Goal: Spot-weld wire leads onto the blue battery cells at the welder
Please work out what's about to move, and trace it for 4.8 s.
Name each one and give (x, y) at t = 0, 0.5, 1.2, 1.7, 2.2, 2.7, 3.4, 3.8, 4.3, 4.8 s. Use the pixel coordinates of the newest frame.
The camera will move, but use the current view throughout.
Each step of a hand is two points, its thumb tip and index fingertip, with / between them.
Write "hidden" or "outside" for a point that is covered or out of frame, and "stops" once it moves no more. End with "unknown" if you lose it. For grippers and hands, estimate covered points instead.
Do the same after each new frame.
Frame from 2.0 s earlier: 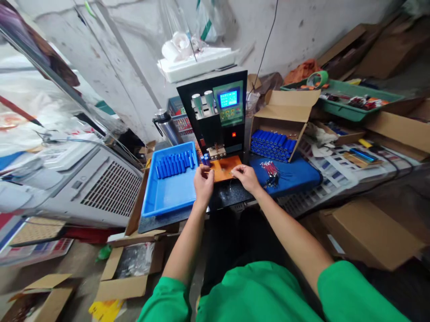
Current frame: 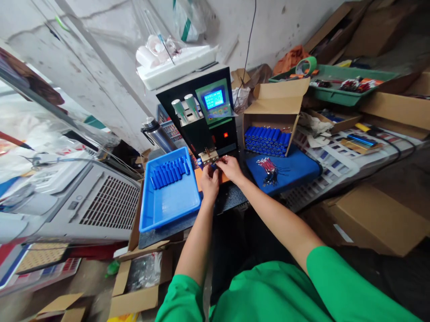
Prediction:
blue battery cell: (210, 171) (211, 171) (211, 171) (216, 169) (217, 168) (217, 168) (216, 168) (218, 175) (213, 168) (213, 167)
red and black wire lead: (216, 164) (215, 164) (218, 165) (221, 165) (221, 169) (219, 174) (221, 170) (222, 168) (221, 165) (219, 163)
left hand: (216, 169)/(214, 165) (217, 170)/(214, 164) (217, 170)/(215, 165) (213, 171)/(213, 169) (214, 177)/(214, 177) (216, 173)/(217, 175) (219, 177)/(218, 171) (221, 177)/(219, 168) (217, 168)/(217, 167) (217, 169)/(217, 166)
right hand: (216, 161)/(216, 164) (215, 161)/(215, 164) (219, 166)/(221, 168) (222, 165)/(225, 170) (223, 165)/(227, 170) (221, 171)/(222, 171) (223, 167)/(224, 169) (223, 165)/(225, 169) (223, 163)/(226, 167) (220, 160)/(223, 165)

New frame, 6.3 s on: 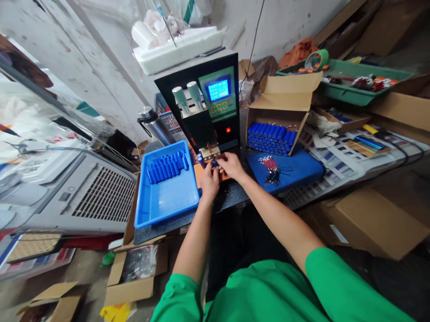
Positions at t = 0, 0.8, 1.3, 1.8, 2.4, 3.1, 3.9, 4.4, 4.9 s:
blue battery cell: (215, 165) (215, 166) (214, 164) (217, 166) (287, 130) hidden hidden hidden hidden
red and black wire lead: hidden hidden hidden hidden hidden hidden (266, 154) (272, 147) (274, 146)
left hand: (217, 167)/(217, 161) (216, 168)/(216, 162) (217, 167)/(217, 162) (220, 167)/(217, 161) (221, 167)/(219, 165) (222, 167)/(220, 165) (223, 167)/(221, 166) stops
right hand: (214, 158)/(218, 161) (214, 158)/(217, 162) (224, 161)/(224, 162) (222, 161)/(222, 167) (282, 135)/(282, 128) (282, 148)/(278, 147) (270, 152)/(267, 154) (273, 142)/(273, 146) (274, 129)/(277, 135)

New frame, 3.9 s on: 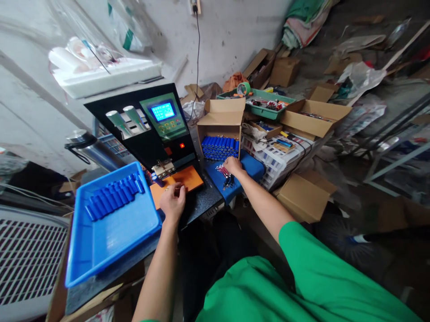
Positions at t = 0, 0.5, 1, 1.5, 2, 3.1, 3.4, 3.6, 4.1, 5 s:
blue battery cell: (160, 182) (160, 182) (160, 182) (160, 182) (160, 182) (172, 188) stops
red and black wire lead: (223, 166) (225, 160) (222, 158) (197, 188) (189, 192) (187, 180) (176, 180) stops
left hand: (183, 186)/(182, 185) (183, 186)/(182, 185) (185, 186)/(183, 184) (197, 190)/(197, 191) (189, 196)/(187, 201) (179, 184)/(176, 182) stops
right hand: (225, 163)/(224, 166) (225, 155)/(226, 158) (219, 145)/(223, 150) (194, 170)/(198, 174) (188, 193)/(190, 194) (188, 176)/(190, 179) (177, 176)/(179, 179) (175, 177)/(177, 179) (174, 177)/(176, 180) (177, 179)/(180, 182)

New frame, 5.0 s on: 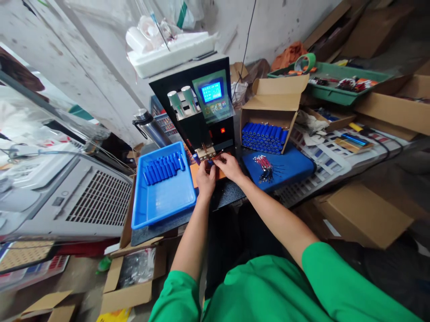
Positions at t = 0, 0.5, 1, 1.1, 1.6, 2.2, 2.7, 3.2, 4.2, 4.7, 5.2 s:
red and black wire lead: (212, 160) (214, 161) (218, 163) (218, 162) (216, 171) (215, 171) (220, 163) (218, 162) (214, 161) stops
left hand: (213, 165)/(212, 163) (214, 165)/(212, 162) (217, 175)/(216, 172) (217, 174)/(218, 173) (216, 173)/(216, 176) (215, 173)/(215, 176) (219, 173)/(219, 164) (214, 166)/(213, 163) stops
right hand: (214, 160)/(216, 162) (215, 160)/(221, 167) (217, 157)/(222, 164) (217, 157)/(222, 164) (217, 171)/(217, 171) (217, 170)/(217, 171) (222, 160)/(223, 163) (222, 158)/(223, 161) (215, 158)/(217, 162) (210, 159)/(213, 161) (211, 159)/(212, 160)

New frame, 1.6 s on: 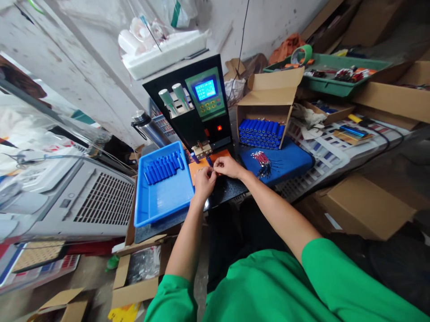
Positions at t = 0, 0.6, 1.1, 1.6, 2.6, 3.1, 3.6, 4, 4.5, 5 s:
red and black wire lead: (214, 169) (213, 169) (217, 161) (215, 160) (211, 159) (211, 158) (211, 158) (211, 158) (211, 159) (214, 163)
left hand: (214, 171)/(214, 174) (213, 171)/(213, 173) (216, 171)/(216, 161) (211, 164)/(210, 161) (211, 165)/(212, 162) (210, 166)/(210, 161) (210, 166)/(210, 160) (210, 166)/(210, 160) (210, 166)/(210, 161) (212, 166)/(211, 164)
right hand: (214, 169)/(215, 169) (214, 168)/(215, 169) (219, 158)/(220, 160) (219, 156)/(220, 159) (212, 156)/(214, 160) (207, 157)/(210, 159) (208, 157)/(209, 158) (207, 157)/(210, 158) (206, 156)/(211, 158) (210, 164)/(212, 166)

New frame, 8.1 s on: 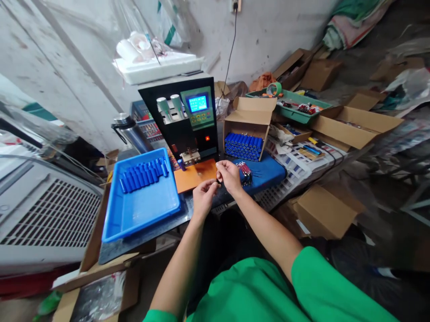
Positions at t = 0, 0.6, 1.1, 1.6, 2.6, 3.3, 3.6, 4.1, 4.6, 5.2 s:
blue battery cell: (181, 165) (181, 165) (181, 167) (194, 171) (193, 174) (193, 174) (194, 174) (194, 173) (199, 171) (199, 170)
red and black wire lead: (218, 178) (209, 185) (212, 183) (218, 178) (198, 167) (199, 167) (198, 167) (199, 168) (203, 169) (201, 176)
left hand: (219, 182)/(218, 181) (206, 184)/(206, 188) (184, 171)/(178, 168) (199, 170)/(199, 172) (199, 172)/(198, 168) (199, 172)/(198, 168) (199, 172)/(198, 168) (199, 172)/(199, 169) (197, 178)/(198, 177) (202, 179)/(202, 181)
right hand: (216, 162)/(218, 166) (208, 178)/(210, 180) (213, 179)/(215, 182) (220, 174)/(221, 176) (199, 164)/(198, 167) (198, 165)/(198, 167) (198, 164)/(198, 167) (198, 169)/(202, 173) stops

